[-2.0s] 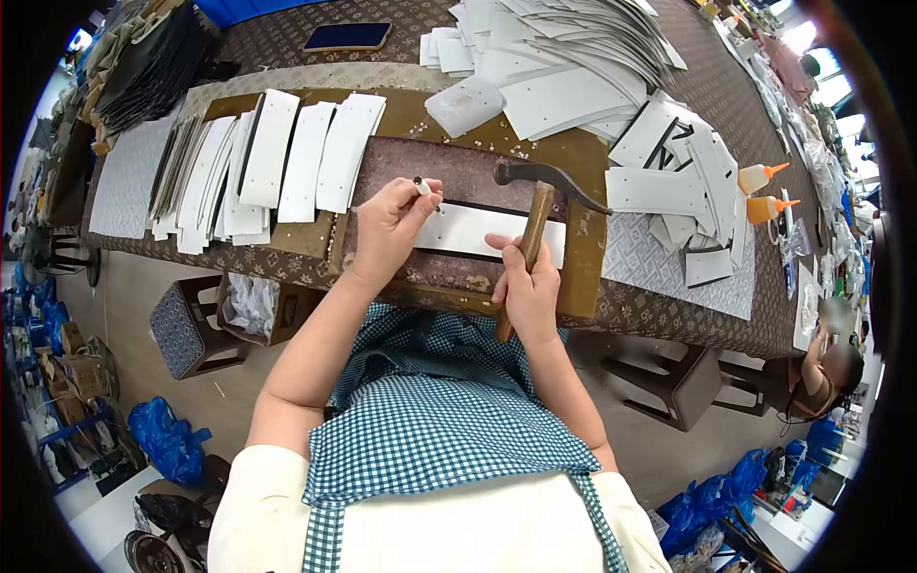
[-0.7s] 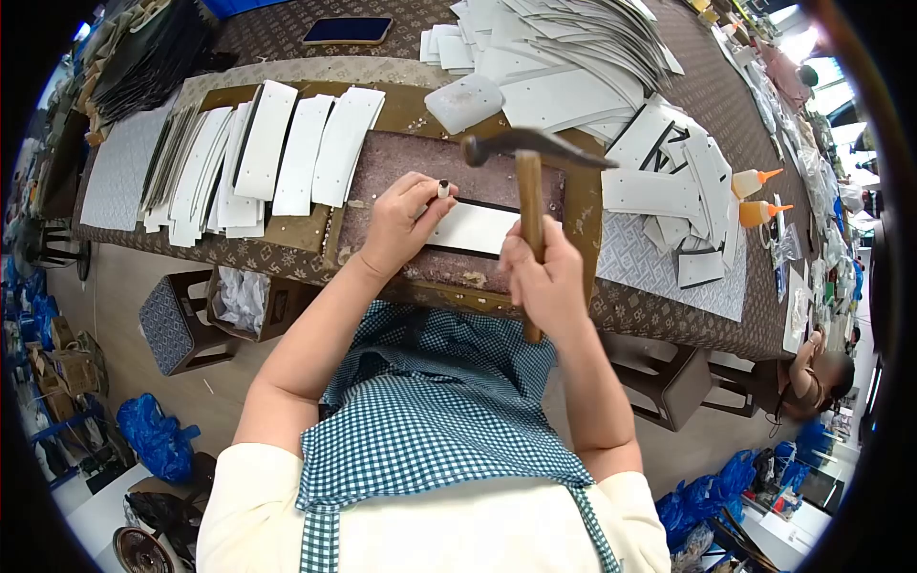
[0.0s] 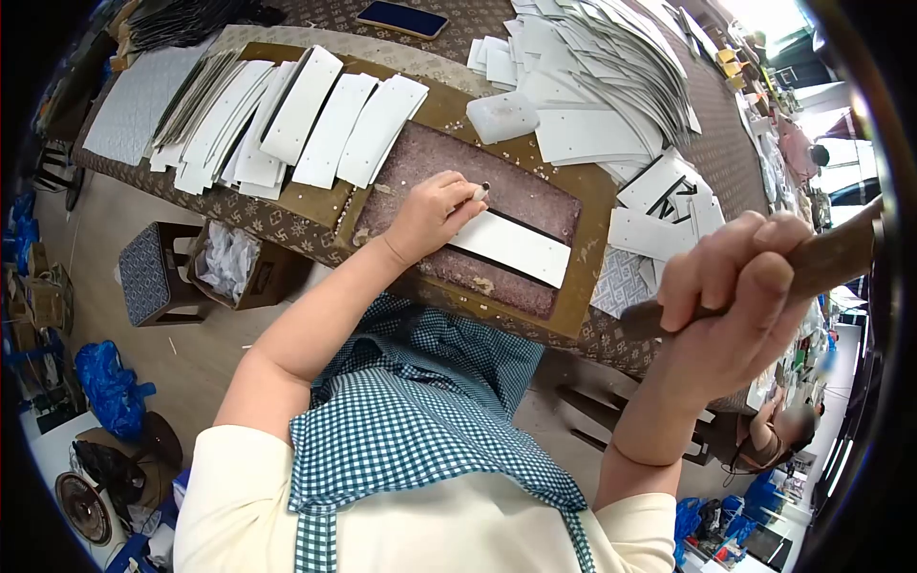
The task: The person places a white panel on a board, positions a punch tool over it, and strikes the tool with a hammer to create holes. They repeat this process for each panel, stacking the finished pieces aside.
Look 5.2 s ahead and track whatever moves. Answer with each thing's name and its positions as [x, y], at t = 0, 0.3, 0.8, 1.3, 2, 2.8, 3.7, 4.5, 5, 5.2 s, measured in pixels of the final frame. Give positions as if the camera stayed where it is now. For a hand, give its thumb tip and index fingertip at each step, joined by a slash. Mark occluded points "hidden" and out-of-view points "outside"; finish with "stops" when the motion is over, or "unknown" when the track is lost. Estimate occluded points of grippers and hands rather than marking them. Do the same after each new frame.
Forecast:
wooden-handled hammer: [831, 255] [578, 228] [544, 225] [544, 225] [543, 222] [790, 279] [588, 272] [594, 273] [684, 269] [771, 300]
small white-wrapped punch tool: [480, 191] [480, 192] [466, 174] [450, 208] [461, 217] [469, 219] [482, 186] [565, 222] [570, 230] [572, 230]
left hand: [478, 205]/[475, 197] [480, 204]/[476, 197] [474, 192]/[462, 185] [462, 224]/[462, 214] [466, 230]/[469, 220] [468, 231]/[462, 225] [496, 204]/[471, 208] [566, 238]/[567, 230] stops
right hand: [762, 258]/[724, 249] [558, 261]/[565, 270] [524, 236]/[518, 243] [523, 236]/[517, 244] [521, 241]/[516, 247] [648, 298]/[640, 280] [567, 285]/[560, 275] [576, 282]/[568, 286] [654, 288]/[650, 290] [723, 317]/[714, 307]

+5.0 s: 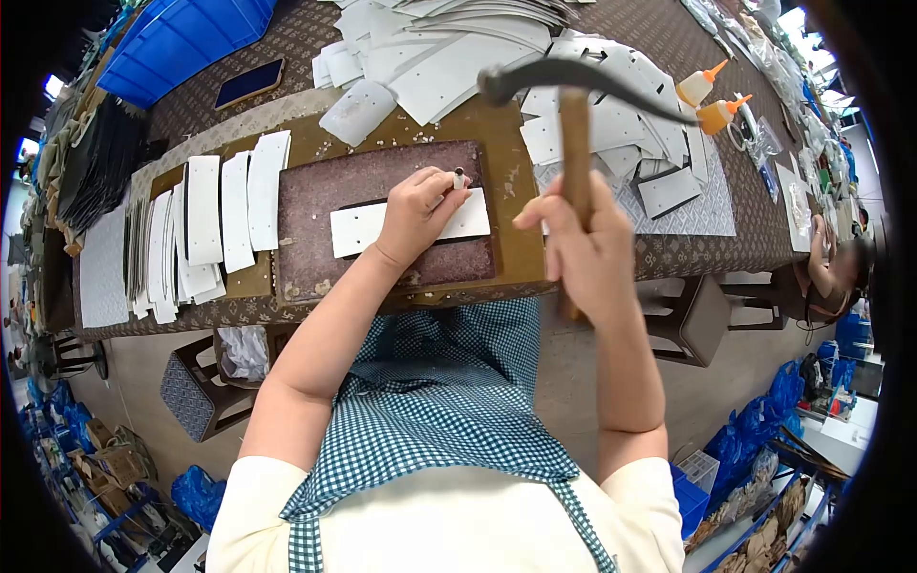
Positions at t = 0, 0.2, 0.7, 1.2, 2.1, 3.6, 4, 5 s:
wooden-handled hammer: [576, 150] [692, 117] [736, 107] [521, 208] hidden [654, 169] [534, 204] [562, 209]
small white-wrapped punch tool: [458, 179] [460, 178] [461, 180] [460, 179] [451, 204] [467, 208] [467, 209] [358, 214]
left hand: [465, 196]/[461, 185] [466, 193]/[461, 184] [465, 193]/[464, 181] [464, 194]/[465, 183] [459, 216]/[461, 205] [470, 221]/[467, 215] [465, 221]/[469, 212] [374, 230]/[358, 223]
right hand: [545, 195]/[548, 199] [616, 190]/[607, 181] [648, 162]/[629, 166] [502, 224]/[497, 229] unknown

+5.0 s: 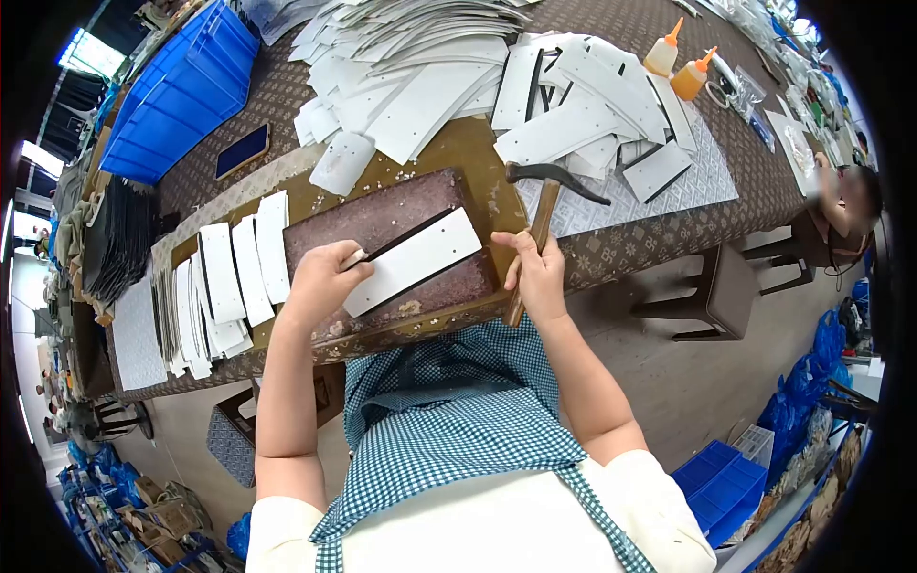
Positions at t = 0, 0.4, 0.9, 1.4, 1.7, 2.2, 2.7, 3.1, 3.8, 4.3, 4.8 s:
wooden-handled hammer: [543, 215] [539, 215] [533, 212] [531, 213] [529, 215] [547, 217] [562, 216] [508, 226] [412, 237] [409, 238] [348, 234]
small white-wrapped punch tool: [352, 258] [489, 49] [300, 220] [281, 233] [268, 242] [246, 258] [349, 239] [323, 226] [321, 252] [325, 249] [332, 250]
white panel with black edges: [413, 261] [562, 59] [593, 67] stops
white panel with black edges: [222, 272] [222, 272] [222, 272] [213, 264] [219, 271] [310, 239] [399, 257] [393, 260] [387, 261] stops
left hand: [369, 270]/[355, 266] [517, 45]/[516, 45] [312, 217]/[303, 218] [227, 279]/[199, 277] [216, 289]/[201, 292] [271, 264]/[269, 255] [364, 255]/[361, 247] [333, 233]/[336, 217] [331, 255]/[330, 250] [335, 256]/[332, 250] [341, 256]/[335, 255]
right hand: [524, 231]/[518, 235] [521, 231]/[515, 236] [514, 230]/[509, 234] [516, 229]/[509, 235] [514, 228]/[508, 236] [556, 226]/[531, 242] [568, 226]/[556, 250] [497, 250]/[495, 256] [402, 266]/[403, 269] [401, 270]/[407, 270] [372, 269]/[388, 256]

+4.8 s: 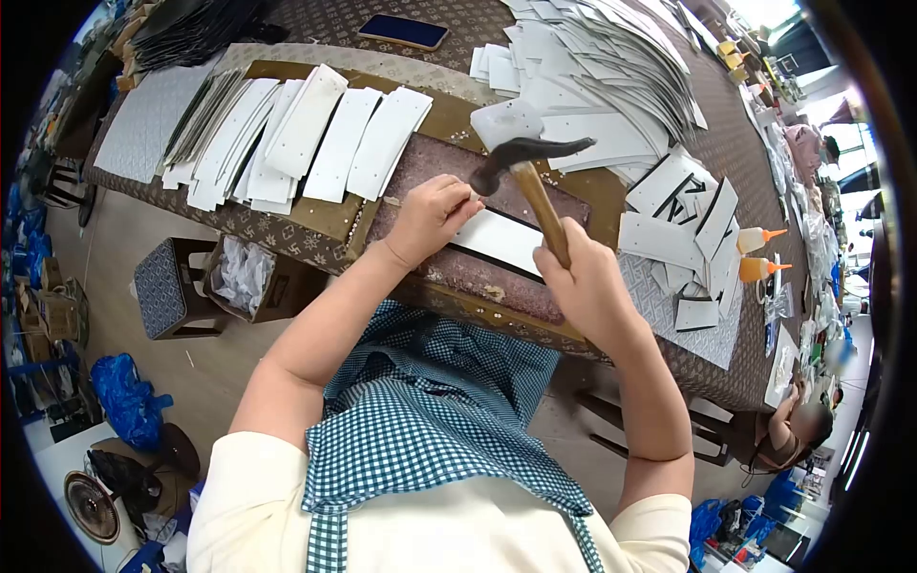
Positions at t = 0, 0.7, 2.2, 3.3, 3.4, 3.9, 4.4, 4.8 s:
wooden-handled hammer: [542, 208] [561, 210] [705, 201] [608, 274] [607, 274] [607, 274] [612, 270] [704, 264]
small white-wrapped punch tool: [473, 195] [477, 193] [465, 217] [455, 208] [441, 190] [560, 224] [561, 230] [575, 235]
left hand: [477, 207]/[471, 201] [477, 207]/[474, 199] [466, 228]/[463, 222] [463, 221]/[455, 217] [458, 202]/[447, 202] [563, 241]/[563, 230] [562, 244]/[560, 238] [571, 246]/[569, 240]
right hand: [542, 254]/[560, 253] [541, 235]/[539, 239] [609, 256]/[611, 249] [589, 278]/[581, 282] [588, 278]/[580, 282] [588, 278]/[580, 283] [593, 277]/[585, 284] [661, 291]/[664, 294]

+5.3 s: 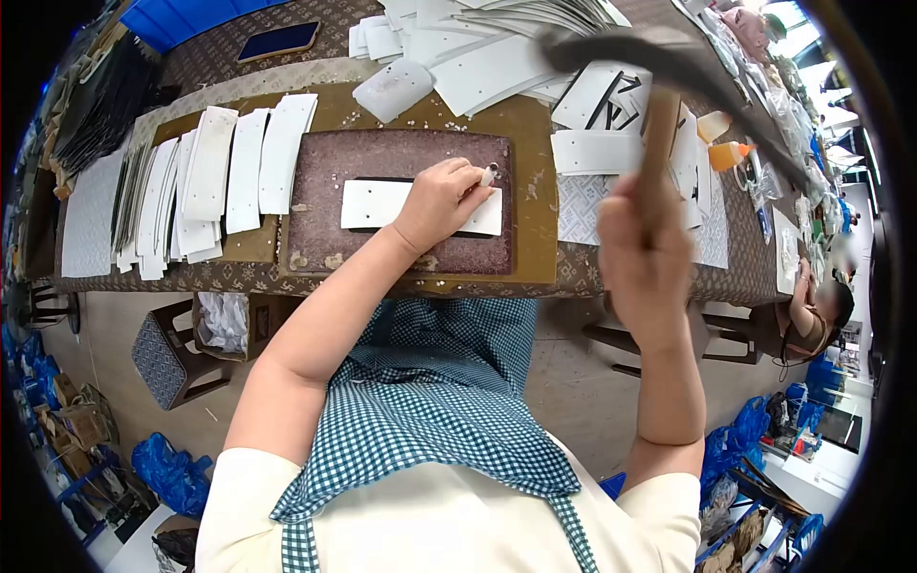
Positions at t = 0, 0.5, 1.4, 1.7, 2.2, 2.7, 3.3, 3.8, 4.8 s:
wooden-handled hammer: [656, 150] [541, 209] [548, 208] [560, 199] [580, 227] [575, 230] [540, 202] [571, 210] [587, 225]
small white-wrapped punch tool: [489, 175] [483, 173] [470, 197] [483, 203] [487, 202] [488, 201] [441, 176] [386, 191] [379, 119]
white panel with black edges: [418, 208] [416, 208] [413, 206] [416, 207] [419, 205] [418, 204] [417, 206] [417, 217] [689, 134]
left hand: [488, 190]/[483, 182] [483, 189]/[483, 179] [476, 211]/[478, 201] [484, 216]/[487, 208] [485, 214]/[479, 208] [485, 217]/[478, 208] [460, 182]/[455, 186] [391, 221]/[385, 184] [393, 123]/[391, 109]
right hand: [603, 202]/[608, 206] [520, 222]/[514, 228] [522, 222]/[514, 227] [532, 228]/[532, 235] [576, 271]/[593, 267] [561, 260]/[568, 265] [514, 218]/[507, 226] [542, 221]/[534, 224] [566, 230]/[558, 238]

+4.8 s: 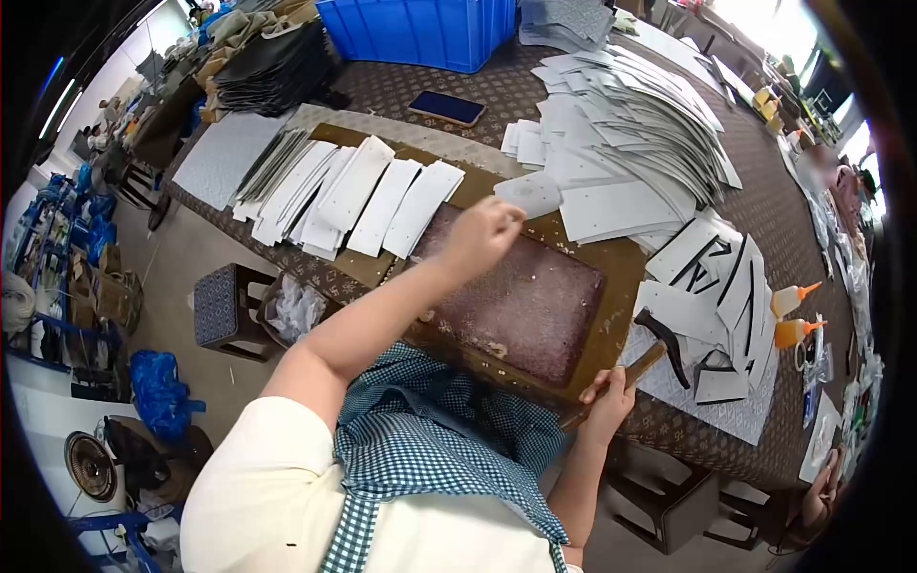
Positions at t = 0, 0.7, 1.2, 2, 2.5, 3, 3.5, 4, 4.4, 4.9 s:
wooden-handled hammer: [639, 367] [629, 358] [624, 351] [644, 337] [644, 337] [644, 337] [618, 363] [634, 358] [631, 353] [607, 341]
small white-wrapped punch tool: [509, 219] hidden hidden [386, 279] [434, 350] [447, 352] [449, 272] [482, 263] [487, 261] [486, 250]
wide off-white layered panel: [355, 183] [358, 182] [387, 197] [468, 271] [529, 352] [541, 357] [506, 315] [519, 314] stops
left hand: [518, 227]/[521, 214] [343, 195]/[328, 189] [384, 215]/[354, 196] [407, 291]/[427, 281] [455, 369]/[476, 356] [476, 370]/[487, 360] [472, 295]/[469, 293] [497, 288]/[485, 280] [497, 284]/[485, 276] [499, 265]/[499, 249]
right hand: [621, 367]/[613, 371] [613, 362]/[606, 365] [609, 357]/[600, 364] [593, 340]/[620, 302] [588, 336]/[609, 315] [607, 329]/[614, 320] [591, 386]/[613, 392] [607, 379]/[612, 382] [597, 372]/[597, 369] [579, 357]/[578, 357]

